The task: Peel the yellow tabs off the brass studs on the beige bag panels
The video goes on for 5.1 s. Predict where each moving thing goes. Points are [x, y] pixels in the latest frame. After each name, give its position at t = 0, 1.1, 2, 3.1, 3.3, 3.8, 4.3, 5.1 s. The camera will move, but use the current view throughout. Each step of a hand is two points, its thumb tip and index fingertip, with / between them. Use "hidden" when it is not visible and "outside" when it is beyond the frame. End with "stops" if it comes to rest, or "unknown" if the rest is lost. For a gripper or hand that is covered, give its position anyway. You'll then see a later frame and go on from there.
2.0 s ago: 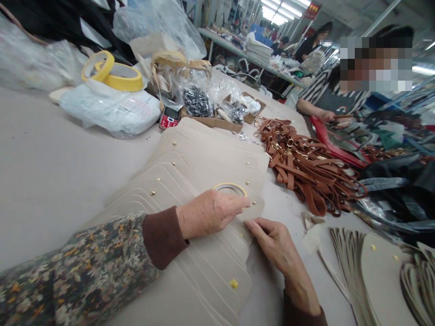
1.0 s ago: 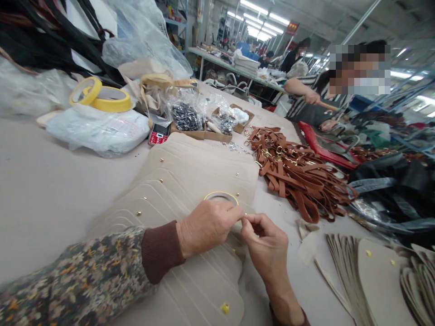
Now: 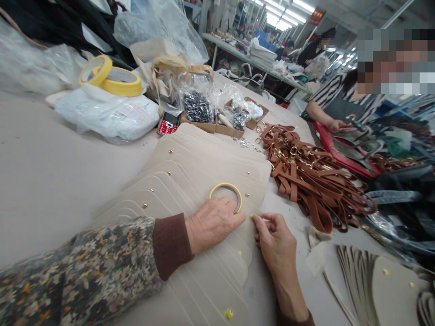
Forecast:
thin yellow tape roll: [225, 198] [217, 188] [215, 192] [215, 201] [219, 204] [211, 203] [212, 204] [220, 197]
left hand: [234, 218]/[233, 222] [227, 204]/[227, 208] [224, 215]/[233, 212] [228, 224]/[225, 227] [229, 225]/[228, 230] [223, 225]/[223, 228] [222, 227]/[222, 230] [232, 219]/[239, 216]
right hand: [256, 217]/[259, 217] [253, 205]/[245, 197] [253, 214]/[250, 204] [238, 227]/[235, 229] [241, 222]/[242, 228] [233, 230]/[234, 235] [230, 231]/[232, 231] [230, 238]/[229, 249]

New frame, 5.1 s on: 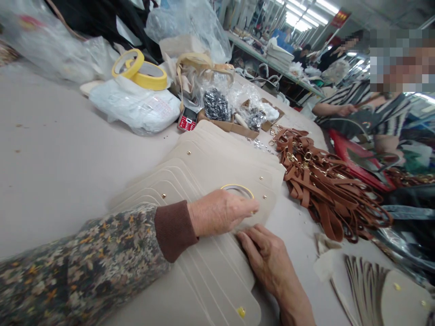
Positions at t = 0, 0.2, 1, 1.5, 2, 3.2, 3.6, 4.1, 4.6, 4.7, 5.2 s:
thin yellow tape roll: [237, 194] [236, 196] [235, 196] [229, 194] [228, 194] [235, 186] [239, 190] [239, 192] [237, 195] [234, 192] [232, 193]
left hand: [247, 216]/[254, 214] [250, 218]/[262, 205] [245, 219]/[245, 221] [240, 214]/[239, 217] [238, 213]/[238, 219] [241, 205]/[243, 208] [247, 210]/[264, 196] [247, 213]/[248, 214] [247, 214]/[246, 218] [242, 213]/[242, 217] [244, 215]/[241, 216]
right hand: [243, 234]/[241, 245] [257, 227]/[251, 224] [257, 224]/[254, 223] [258, 214]/[256, 216] [257, 212]/[261, 210] [267, 207]/[262, 201] [266, 215]/[261, 207] [260, 218]/[253, 216] [261, 216]/[259, 221] [260, 221]/[258, 225] [254, 222]/[255, 221]

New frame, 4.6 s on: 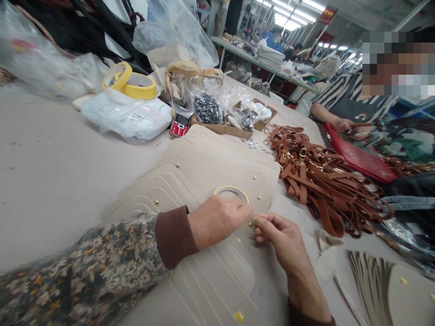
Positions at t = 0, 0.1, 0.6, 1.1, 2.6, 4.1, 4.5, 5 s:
thin yellow tape roll: [231, 197] [228, 194] [227, 195] [226, 196] [233, 193] [227, 179] [229, 183] [231, 186]
left hand: [242, 215]/[242, 220] [238, 215]/[238, 219] [240, 217]/[237, 218] [240, 216]/[238, 218] [243, 211]/[243, 215] [235, 196]/[237, 198] [237, 202]/[246, 197] [240, 208]/[248, 199]
right hand: [257, 217]/[256, 222] [256, 221]/[255, 225] [250, 223]/[253, 222] [251, 223]/[248, 225] [261, 207]/[260, 212] [264, 204]/[257, 190] [260, 207]/[257, 198] [251, 210]/[244, 209]

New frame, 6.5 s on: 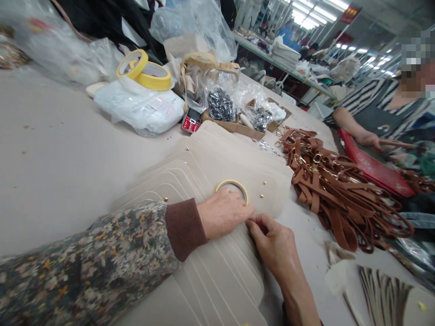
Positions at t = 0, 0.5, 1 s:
left hand: [244, 216]/[242, 217] [241, 214]/[241, 217] [251, 212]/[254, 209]
right hand: [250, 221]/[248, 223] [254, 227]/[251, 228] [252, 222]/[252, 236]

